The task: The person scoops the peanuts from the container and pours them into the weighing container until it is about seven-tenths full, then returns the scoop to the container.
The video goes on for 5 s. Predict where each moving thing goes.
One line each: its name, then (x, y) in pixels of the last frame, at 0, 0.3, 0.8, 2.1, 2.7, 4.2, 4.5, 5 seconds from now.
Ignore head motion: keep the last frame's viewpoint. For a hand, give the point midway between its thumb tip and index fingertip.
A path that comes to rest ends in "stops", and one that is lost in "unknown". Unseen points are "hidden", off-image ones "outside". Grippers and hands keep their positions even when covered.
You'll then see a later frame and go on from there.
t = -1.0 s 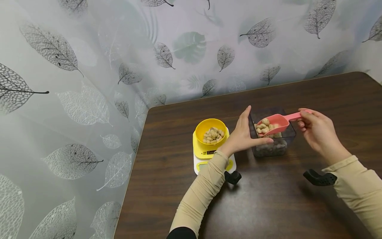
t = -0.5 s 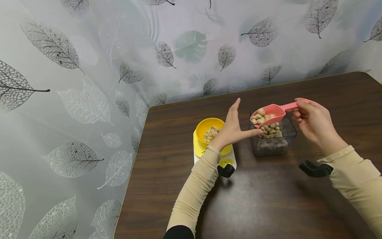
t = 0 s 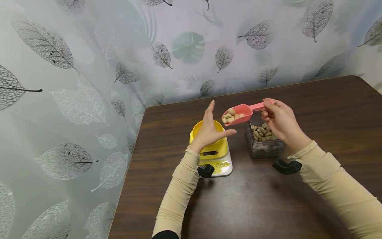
pink plastic scoop: (245, 112) (230, 117) (225, 121) (233, 114) (265, 106) (272, 121) (273, 121) (269, 124)
left hand: (226, 115) (211, 119) (208, 127) (213, 122) (248, 119) (259, 124) stops
right hand: (265, 100) (249, 106) (241, 109) (251, 100) (290, 91) (277, 114) (284, 111) (284, 114)

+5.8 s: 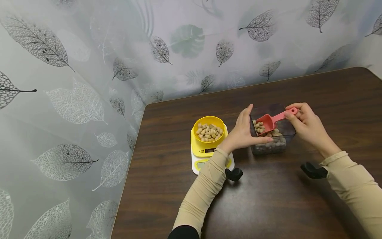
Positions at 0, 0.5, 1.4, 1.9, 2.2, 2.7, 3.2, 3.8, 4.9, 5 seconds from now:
pink plastic scoop: (272, 121) (271, 120) (270, 123) (270, 124) (272, 124) (270, 123) (274, 122) (280, 121) (285, 117) (286, 116)
right hand: (288, 111) (288, 107) (284, 111) (286, 110) (288, 111) (287, 111) (293, 108) (304, 108) (310, 107) (309, 105)

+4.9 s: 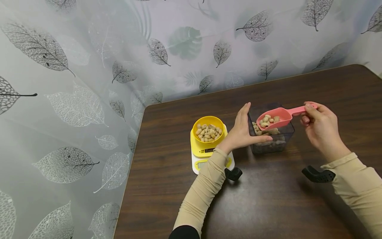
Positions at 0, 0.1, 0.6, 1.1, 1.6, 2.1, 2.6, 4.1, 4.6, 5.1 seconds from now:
pink plastic scoop: (283, 116) (283, 114) (271, 105) (243, 102) (229, 109) (229, 116) (229, 114) (274, 108) (269, 118) (266, 119)
left hand: (261, 119) (260, 118) (252, 112) (228, 108) (210, 119) (211, 125) (210, 126) (261, 119) (261, 121) unknown
right hand: (306, 104) (306, 102) (295, 92) (265, 89) (248, 96) (241, 100) (242, 97) (300, 94) (287, 102) (286, 102)

